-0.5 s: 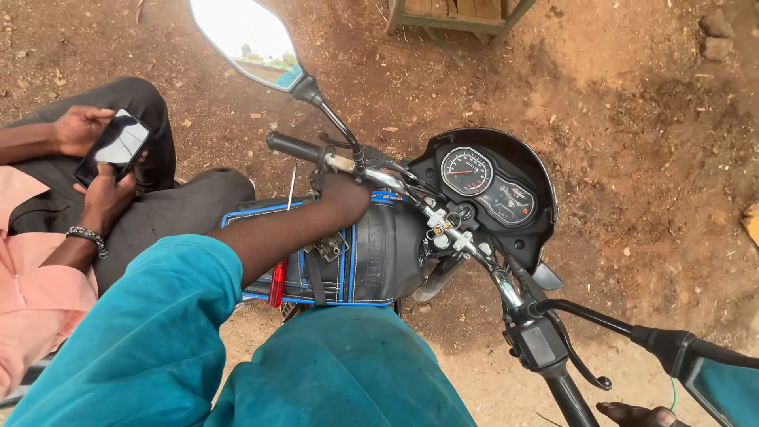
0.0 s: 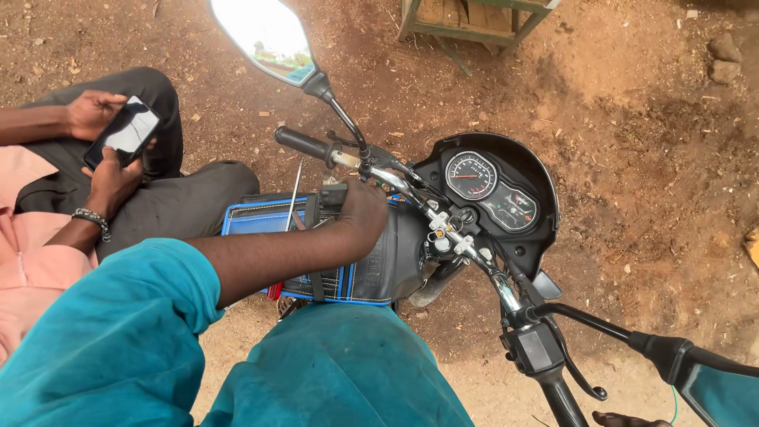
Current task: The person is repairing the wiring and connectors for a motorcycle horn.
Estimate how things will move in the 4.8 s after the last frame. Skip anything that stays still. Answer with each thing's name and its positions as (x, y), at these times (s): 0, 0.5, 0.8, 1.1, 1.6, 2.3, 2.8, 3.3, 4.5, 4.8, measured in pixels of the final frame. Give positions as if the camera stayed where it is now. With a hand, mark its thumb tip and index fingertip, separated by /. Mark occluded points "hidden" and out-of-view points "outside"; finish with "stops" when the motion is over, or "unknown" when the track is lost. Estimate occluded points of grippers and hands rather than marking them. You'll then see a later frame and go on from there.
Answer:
black handlebar switch with white connector: (334, 198) (392, 236) (378, 223) (384, 233) (378, 243) (383, 245) (385, 250) (381, 258) stops
green and yellow jumper wire: hidden outside (475, 362) (455, 245) (459, 227) (433, 232) (421, 220) (415, 216) (419, 253) (408, 256)
left hand: (372, 210)/(368, 196) (413, 224)/(410, 228) (380, 199)/(402, 203) (378, 206)/(402, 203) (370, 223)/(388, 224) (386, 230)/(392, 230) (378, 240)/(392, 228) (389, 242)/(394, 243) stops

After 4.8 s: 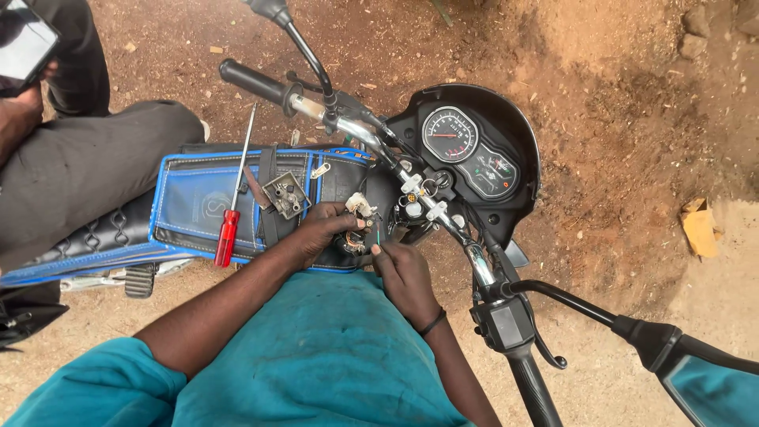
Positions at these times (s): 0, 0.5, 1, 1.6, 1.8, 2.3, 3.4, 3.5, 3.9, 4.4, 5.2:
black handlebar switch with white connector: (355, 232) (357, 234) (354, 234) (350, 230) (350, 231) (351, 232) hidden hidden hidden (368, 218) (368, 218)
green and yellow jumper wire: (378, 236) (373, 233) (369, 237) (392, 232) (400, 235) (416, 243) (389, 251) (387, 254) (365, 270) (399, 287) (424, 355)
left hand: (358, 221)/(366, 219) (366, 224)/(366, 221) (368, 226)/(368, 223) (364, 219)/(367, 214) (363, 220)/(366, 215) (364, 222)/(366, 217) (390, 246)/(388, 233) (389, 249)/(382, 240) (366, 252)/(368, 240) (401, 281)/(405, 272) (435, 330)/(437, 329)
right hand: (375, 246)/(379, 265) (371, 241)/(372, 265) (366, 242)/(366, 260) (382, 241)/(377, 254) (397, 240)/(384, 239) (407, 240)/(395, 228) (385, 256)/(384, 249) (379, 260)/(380, 253) (361, 279)/(371, 272) (396, 289)/(418, 296) (419, 337)/(425, 337)

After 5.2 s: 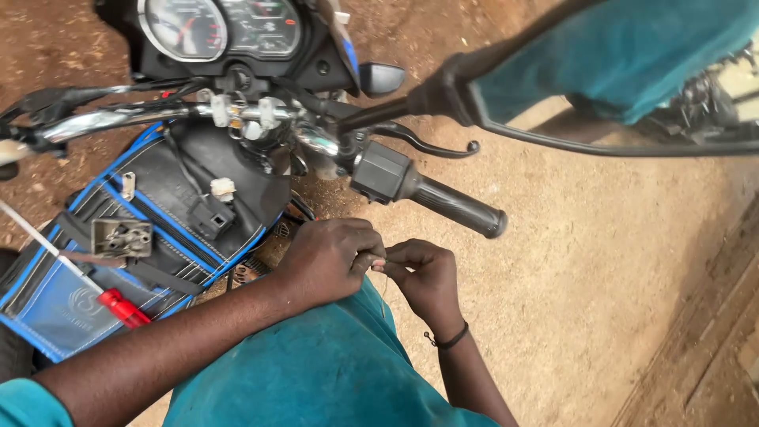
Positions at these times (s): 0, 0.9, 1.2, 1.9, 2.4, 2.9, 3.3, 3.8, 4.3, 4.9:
black handlebar switch with white connector: (212, 212) (212, 212) (212, 212) (212, 212) (246, 240) (243, 240) (249, 246) (261, 245) (264, 236) (265, 233)
green and yellow jumper wire: (383, 285) (434, 261) (430, 258) (404, 251) (319, 253) (287, 240) (299, 220) (286, 201) (262, 232) (264, 225)
left hand: (369, 261)/(369, 260) (332, 235)/(323, 249) (309, 241)/(311, 237) (289, 255)/(285, 245) (257, 267)/(243, 210) (240, 248)/(230, 219) (256, 256)/(247, 227) (266, 235)/(256, 225) (253, 223)/(261, 211) (252, 221)/(262, 209)
right hand: (374, 269)/(380, 264) (342, 259)/(356, 261) (337, 262)/(352, 260) (317, 273)/(338, 273) (312, 263)/(326, 257) (287, 251)/(284, 243) (279, 243)/(281, 235) (265, 223)/(268, 214) (269, 236)/(261, 227) (263, 240)/(266, 237)

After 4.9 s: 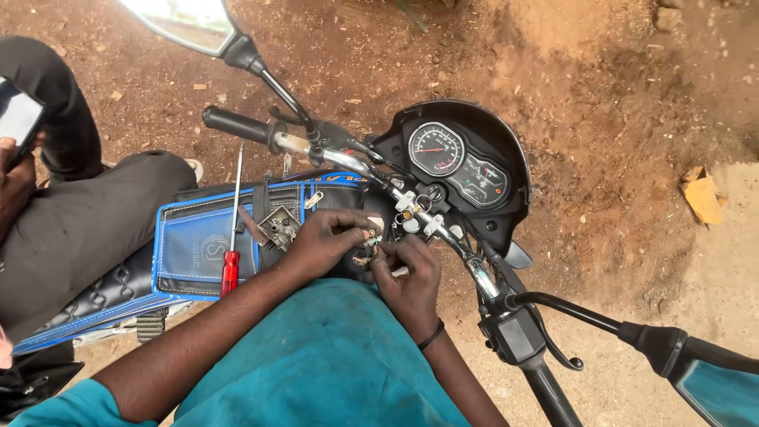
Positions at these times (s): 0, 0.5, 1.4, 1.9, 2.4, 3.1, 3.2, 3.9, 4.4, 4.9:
green and yellow jumper wire: (376, 242) (376, 246) (377, 246) (378, 247) (402, 260) (412, 267) stops
right hand: (376, 252)/(379, 251) (376, 251)/(379, 252) (379, 250)/(381, 252) (380, 256)/(385, 255) (417, 278)/(420, 269) (440, 268)/(447, 259) stops

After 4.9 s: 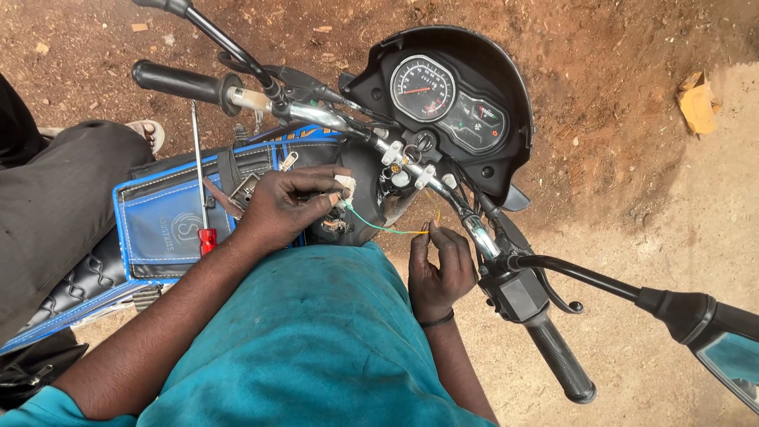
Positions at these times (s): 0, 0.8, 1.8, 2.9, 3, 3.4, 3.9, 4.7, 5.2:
green and yellow jumper wire: (393, 231) (376, 240) (411, 206) (382, 238) (381, 238) (382, 237) (385, 232) (376, 278) (384, 224)
right hand: (426, 231)/(431, 227) (370, 246)/(374, 239) (431, 284)/(435, 265) (427, 207)/(423, 214) (427, 208)/(423, 215) (426, 201)/(425, 213) (429, 199)/(428, 208) (414, 253)/(412, 249) (387, 233)/(401, 187)

